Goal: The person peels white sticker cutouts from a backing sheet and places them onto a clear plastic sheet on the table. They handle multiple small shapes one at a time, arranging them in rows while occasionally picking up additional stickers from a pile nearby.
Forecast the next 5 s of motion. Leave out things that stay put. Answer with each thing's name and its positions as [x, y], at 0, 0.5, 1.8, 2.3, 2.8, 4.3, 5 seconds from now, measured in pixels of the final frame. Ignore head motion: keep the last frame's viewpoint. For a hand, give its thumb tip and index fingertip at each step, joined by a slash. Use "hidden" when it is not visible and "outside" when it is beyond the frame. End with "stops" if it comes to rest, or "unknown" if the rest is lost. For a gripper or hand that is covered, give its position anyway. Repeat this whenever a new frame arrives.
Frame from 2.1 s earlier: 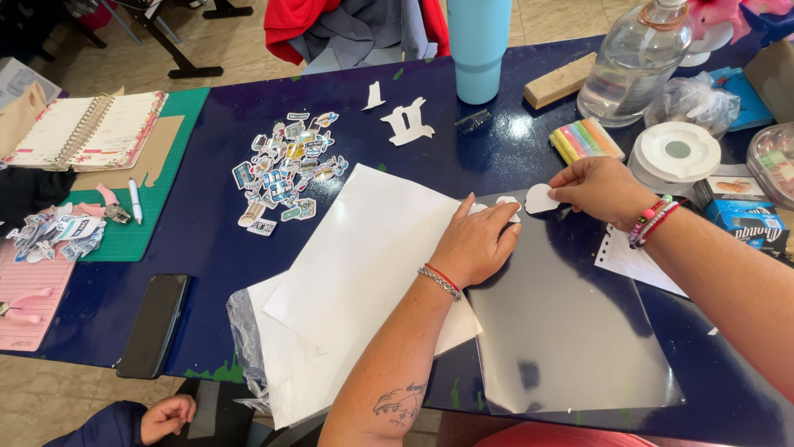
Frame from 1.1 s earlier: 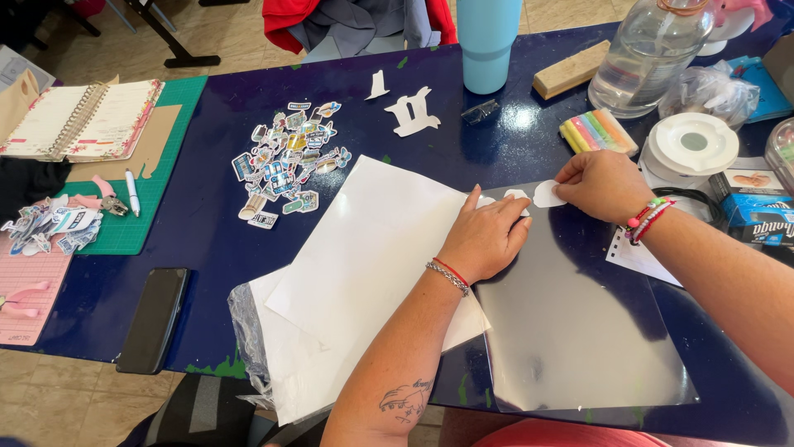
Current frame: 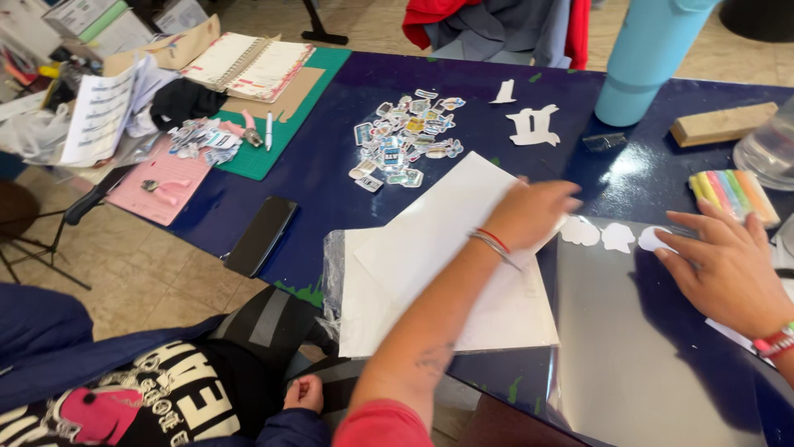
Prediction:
dome-shaped white sticker: [654, 240] [680, 230] stops
clear plastic sheet: [651, 348] [651, 348] [651, 348] [651, 348] [651, 348] [651, 348] [667, 333]
small oval white sticker: hidden hidden [511, 185] [392, 181] hidden [413, 185] [413, 185]
squarish scalloped sticker: [407, 179] [407, 179] [407, 179] [407, 179] [418, 170] [776, 299] outside
left hand: [568, 203]/[572, 188] [399, 180]/[398, 174] [505, 181]/[512, 171] [389, 177]/[387, 167] [423, 174]/[423, 158] [561, 234]/[555, 198] [567, 254]/[545, 212]
right hand: [663, 256]/[661, 239] [710, 301]/[715, 276] outside [741, 321]/[748, 296] [741, 321]/[753, 295] outside outside

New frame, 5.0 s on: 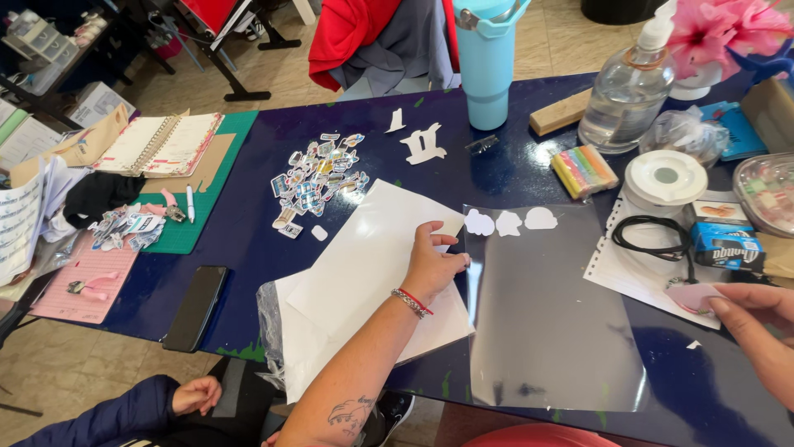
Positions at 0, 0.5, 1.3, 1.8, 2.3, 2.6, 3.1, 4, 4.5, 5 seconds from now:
clear plastic sheet: [546, 304] [527, 305] [541, 303] stops
squarish scalloped sticker: [695, 298] [604, 243] [568, 202] [543, 209] [542, 211] [540, 214] [541, 213] [536, 217] [530, 213] [538, 220]
left hand: [465, 258]/[441, 226] [440, 269]/[421, 236] [514, 207]/[543, 179] [515, 198]/[541, 172] [515, 199]/[541, 175] [516, 200]/[540, 177] [532, 212]/[542, 178] [509, 182]/[504, 149] [293, 196]/[295, 189] [311, 233]/[293, 222]
right hand: [718, 304]/[716, 295] [630, 252]/[625, 227] [584, 202]/[586, 193] [557, 210]/[561, 201] [554, 211]/[561, 200] [553, 214]/[560, 201] [553, 216]/[561, 197] [553, 223]/[545, 216] [560, 220]/[536, 210] unknown

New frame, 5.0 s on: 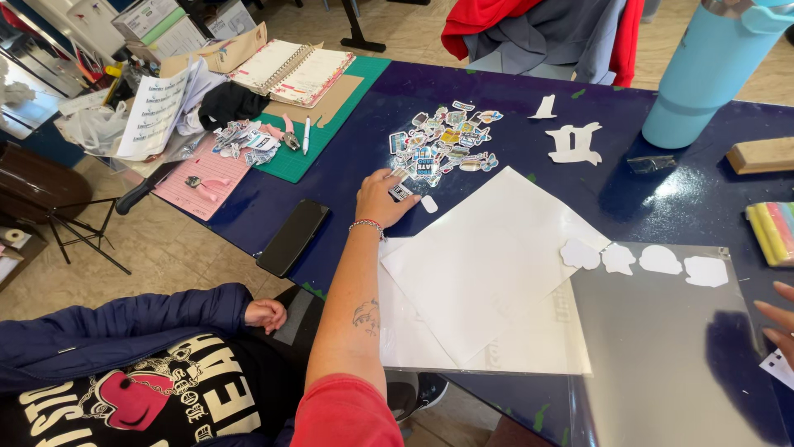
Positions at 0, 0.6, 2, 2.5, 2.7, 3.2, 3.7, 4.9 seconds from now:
narrow rectangular sticker: [401, 192] [484, 180] [581, 276] [581, 278] [580, 277] [579, 280] [572, 280] [591, 282]
left hand: [414, 198]/[398, 181] [478, 178]/[482, 176] [553, 230]/[552, 228] [553, 231]/[552, 229] [554, 232]/[553, 230] [554, 232]/[554, 231] [550, 232]/[549, 232] [408, 193]/[394, 185]

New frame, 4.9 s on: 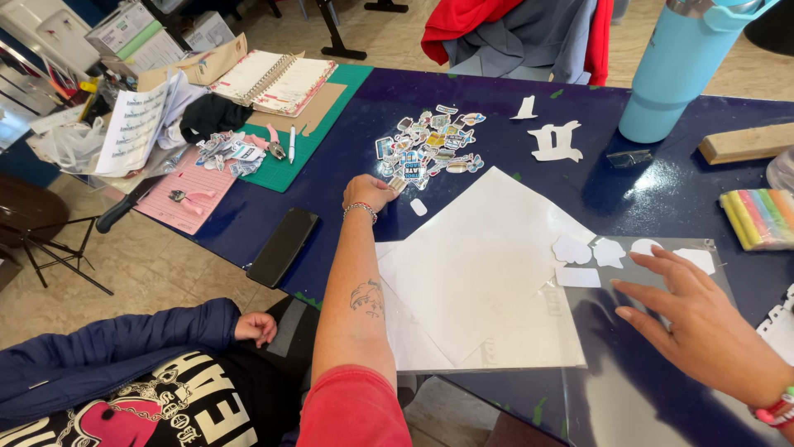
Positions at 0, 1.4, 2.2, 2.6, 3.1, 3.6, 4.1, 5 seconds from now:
rounded beige sticker with white back: [397, 186] [541, 186] [642, 287] [627, 285] stops
left hand: [397, 197]/[382, 190] [523, 194]/[523, 187] [577, 224]/[571, 221] [588, 226]/[583, 221] [589, 224]/[586, 220] [589, 225]/[586, 219] [591, 226]/[587, 220] [584, 224]/[579, 217]
right hand: [623, 318]/[617, 286] [675, 287]/[666, 238] [656, 288]/[649, 286] [641, 286]/[639, 277] [639, 289]/[639, 276] [639, 293]/[644, 281] [638, 294]/[642, 282] [641, 314]/[623, 294]

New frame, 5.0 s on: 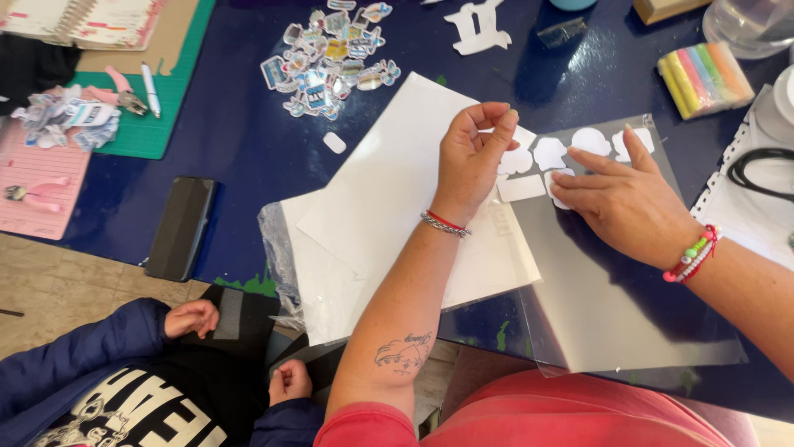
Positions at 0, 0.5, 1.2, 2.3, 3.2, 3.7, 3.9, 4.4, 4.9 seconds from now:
rounded beige sticker with white back: [560, 187] [563, 190] [563, 190] [563, 190] [565, 193] [576, 186] [576, 186] hidden hidden
large blue sticker with white back: [316, 92] [318, 93] [321, 95] [617, 172] [610, 172] [630, 167] [637, 161] [648, 166] [647, 160]
left hand: [511, 123]/[506, 114] [367, 92]/[364, 74] [327, 96]/[317, 74] [555, 156]/[561, 149] [570, 177]/[573, 168] [517, 168]/[520, 141] [547, 179]/[554, 157] [596, 195]/[588, 198] [587, 192]/[591, 189]
right hand: [578, 209]/[559, 192] [579, 200]/[566, 181] [635, 216]/[628, 195] [618, 172]/[614, 156] [618, 171]/[619, 157] [635, 169]/[636, 161] [644, 162]/[640, 157] [618, 176]/[626, 164] [619, 175]/[630, 162]

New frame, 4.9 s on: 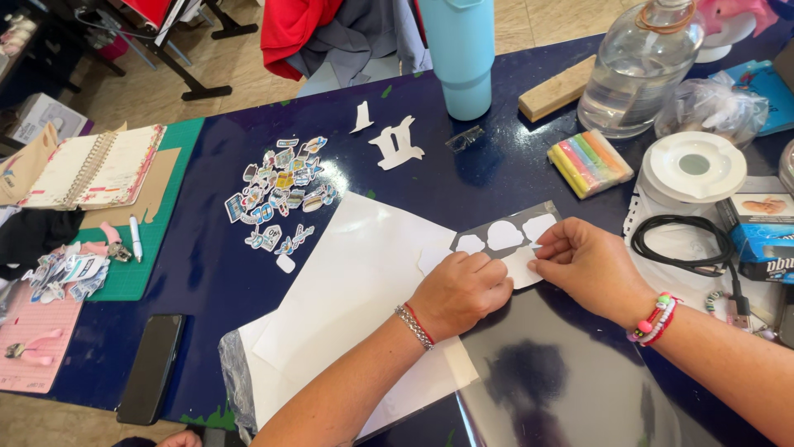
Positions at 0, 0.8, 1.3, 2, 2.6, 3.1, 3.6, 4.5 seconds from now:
large blue sticker with white back: [521, 267] [527, 267] [563, 263] [563, 262] [562, 262] [560, 262] [569, 261] [558, 264]
left hand: [497, 291]/[500, 288] [503, 292]/[502, 291] [541, 288]/[531, 291] [545, 284]/[536, 286] [545, 282]/[537, 284] [547, 282]/[536, 285] [540, 293]/[546, 285] [267, 243]/[273, 228]
right hand: [534, 264]/[544, 249] [541, 266]/[551, 249] [576, 268]/[592, 250] [578, 261]/[593, 242] [577, 263]/[589, 241] [575, 263]/[586, 240] [613, 249]/[599, 224] [593, 271]/[559, 253]

